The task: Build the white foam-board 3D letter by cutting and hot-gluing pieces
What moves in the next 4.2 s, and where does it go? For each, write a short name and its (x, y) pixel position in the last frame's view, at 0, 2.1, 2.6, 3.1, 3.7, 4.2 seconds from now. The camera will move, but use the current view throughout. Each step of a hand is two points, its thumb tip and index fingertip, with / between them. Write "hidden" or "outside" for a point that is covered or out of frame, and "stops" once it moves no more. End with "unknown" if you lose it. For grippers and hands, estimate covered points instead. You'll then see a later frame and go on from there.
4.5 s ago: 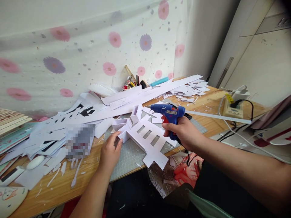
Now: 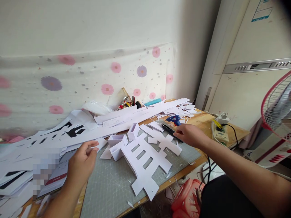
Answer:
long white foam-board strip: hidden (103, 211) (102, 212) (100, 214) (117, 192) outside
right hand: (176, 133)/(180, 137) (144, 171)/(144, 170) (142, 171)/(141, 172) (142, 173)/(140, 174) (144, 161)/(143, 159) (172, 133)/(168, 128)

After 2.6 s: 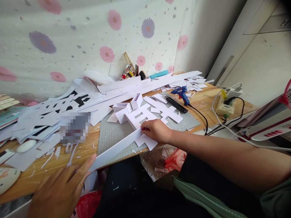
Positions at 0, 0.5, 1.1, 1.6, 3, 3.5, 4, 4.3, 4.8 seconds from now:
black utility knife: (176, 104) (176, 104) (176, 104) (170, 100) (167, 122) (151, 131) (147, 131) (145, 137) (143, 149)
long white foam-board strip: (111, 154) (110, 155) (122, 144) (100, 163) (78, 178) (76, 179) stops
right hand: (143, 132)/(142, 133) (143, 133)/(142, 134) (145, 125)/(144, 124) (175, 105)/(171, 100) (149, 137)/(152, 132) (140, 139)/(145, 139) (137, 140)/(141, 137) (135, 146)/(138, 141) (134, 152)/(133, 145)

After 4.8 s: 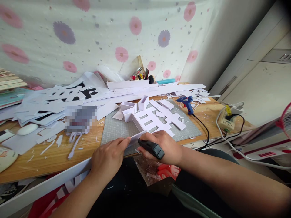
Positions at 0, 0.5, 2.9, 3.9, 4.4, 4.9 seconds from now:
black utility knife: (151, 148) (155, 141) (178, 129) (169, 121) (166, 117) (167, 121)
long white foam-board strip: (78, 169) (74, 174) (107, 91) (88, 93) stops
left hand: (122, 145)/(130, 140) (122, 148)/(130, 145) (113, 88)/(116, 89) (79, 107)/(87, 110) (69, 108)/(73, 108) (58, 130)/(62, 127)
right hand: (141, 150)/(141, 143) (146, 136)/(136, 127) (167, 125)/(162, 120) unknown

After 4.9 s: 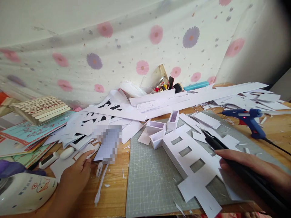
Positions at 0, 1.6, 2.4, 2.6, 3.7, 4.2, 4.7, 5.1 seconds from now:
black utility knife: (243, 173) hidden hidden outside hidden outside outside outside
small white foam-board square: hidden hidden outside (192, 201) outside outside outside outside
left hand: (89, 157)/(92, 151) outside outside/(209, 216) (190, 203)/(193, 199) outside outside outside outside

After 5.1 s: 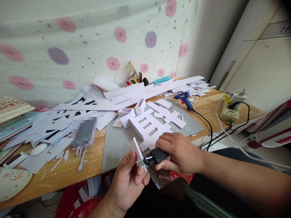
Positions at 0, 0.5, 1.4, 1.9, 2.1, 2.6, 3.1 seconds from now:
black utility knife: (157, 156) (159, 158) (161, 159) (160, 164) (157, 158) (121, 163) (96, 147)
small white foam-board square: (138, 153) (139, 156) (142, 158) (142, 166) (142, 174) (98, 191) (86, 178)
left hand: (139, 154)/(140, 161) (139, 158)/(142, 162) (142, 161)/(148, 170) (142, 168)/(151, 179) (141, 173)/(147, 191) (101, 192)/(101, 210) (90, 178)/(93, 186)
right hand: (156, 172)/(159, 154) (158, 176)/(161, 156) (159, 175)/(162, 155) (158, 179)/(162, 156) (155, 173)/(159, 153) (115, 177)/(130, 155) (99, 154)/(101, 147)

